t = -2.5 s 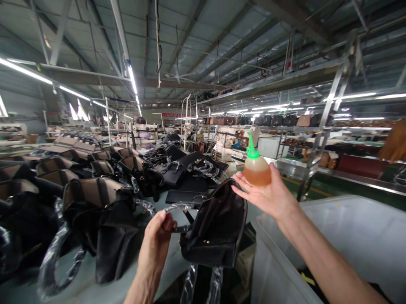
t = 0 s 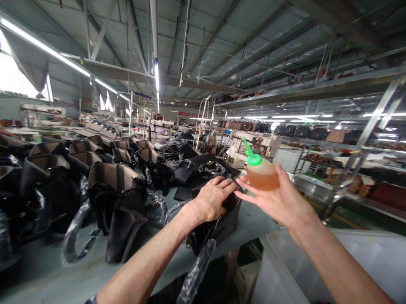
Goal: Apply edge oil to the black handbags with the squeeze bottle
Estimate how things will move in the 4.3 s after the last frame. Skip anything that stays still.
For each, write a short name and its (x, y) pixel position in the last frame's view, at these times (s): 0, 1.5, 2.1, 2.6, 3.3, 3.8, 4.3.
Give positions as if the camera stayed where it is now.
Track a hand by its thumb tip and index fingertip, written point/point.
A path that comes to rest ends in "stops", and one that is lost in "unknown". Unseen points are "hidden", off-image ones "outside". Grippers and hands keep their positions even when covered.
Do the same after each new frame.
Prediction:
squeeze bottle with green nozzle: (261, 173) (232, 165) (230, 164) (230, 166) (229, 165) (229, 169) (243, 175)
left hand: (223, 212)/(235, 185) (210, 221)/(217, 210) (176, 280)/(184, 271) (180, 236)/(195, 227) (199, 223)/(186, 249) (203, 212)/(184, 206) (214, 215)/(192, 202)
right hand: (271, 166)/(256, 166) (240, 156)/(229, 161) (237, 155)/(229, 159) (237, 156)/(229, 160) (235, 156)/(229, 159) (235, 159)/(228, 162) (251, 166)/(242, 166)

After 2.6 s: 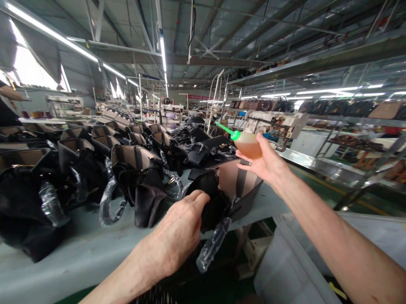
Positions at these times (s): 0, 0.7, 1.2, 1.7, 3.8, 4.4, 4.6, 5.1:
black handbag with plastic-wrapped handles: (225, 194) (226, 193) (227, 194) (233, 193) outside outside outside outside
squeeze bottle with green nozzle: (248, 145) (247, 145) (247, 148) (263, 155) (352, 290) (322, 265) (312, 257) (312, 263)
left hand: (197, 210)/(212, 203) (215, 200)/(203, 221) (218, 190)/(199, 184) (229, 194)/(207, 181) (210, 268)/(215, 273) (206, 261)/(211, 268) (207, 261)/(209, 265) (204, 258)/(209, 266)
right hand: (256, 134)/(247, 139) (255, 134)/(247, 139) (254, 138)/(246, 141) (274, 145)/(263, 145) (350, 293)/(345, 252) (319, 262)/(318, 232) (310, 257)/(310, 228) (307, 267)/(307, 232)

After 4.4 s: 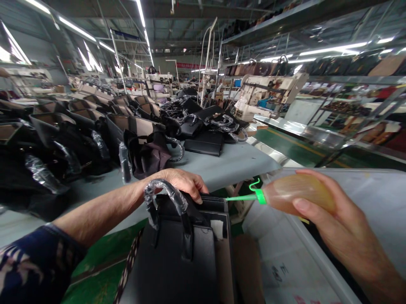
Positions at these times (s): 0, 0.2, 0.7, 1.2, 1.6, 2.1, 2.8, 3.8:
squeeze bottle with green nozzle: (295, 196) (287, 192) (287, 196) (284, 199) (281, 196) (283, 197) (282, 202) (289, 220)
right hand: (293, 193)/(296, 174) (286, 191)/(290, 172) (282, 198)/(287, 175) (280, 202)/(285, 177) (277, 198)/(282, 175) (281, 197)/(280, 177) (281, 203)/(278, 181) (287, 223)/(281, 195)

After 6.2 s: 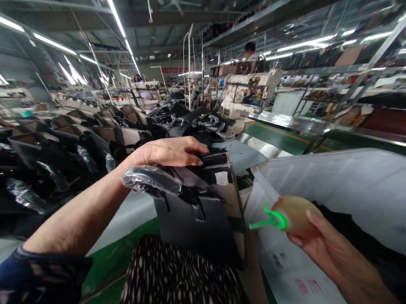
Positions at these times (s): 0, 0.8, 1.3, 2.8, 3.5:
black handbag with plastic-wrapped handles: (198, 211) (205, 157) (204, 166) (203, 177) (205, 183)
squeeze bottle with green nozzle: (295, 217) (280, 179) (268, 171) (264, 172) (265, 179)
left hand: (201, 161)/(208, 166) (208, 142)/(216, 140) (205, 153)/(211, 152) (200, 168)/(213, 162) (197, 177)/(212, 166)
right hand: (298, 208)/(284, 200) (284, 172)/(279, 171) (269, 167)/(271, 164) (264, 170)/(268, 163) (265, 175)/(267, 170)

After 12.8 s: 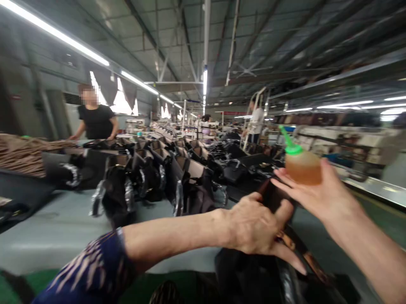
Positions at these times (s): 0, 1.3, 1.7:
black handbag with plastic-wrapped handles: (263, 241) (264, 234) (269, 232)
left hand: (320, 286)/(293, 207) (256, 239)/(266, 209) (249, 235)/(263, 232)

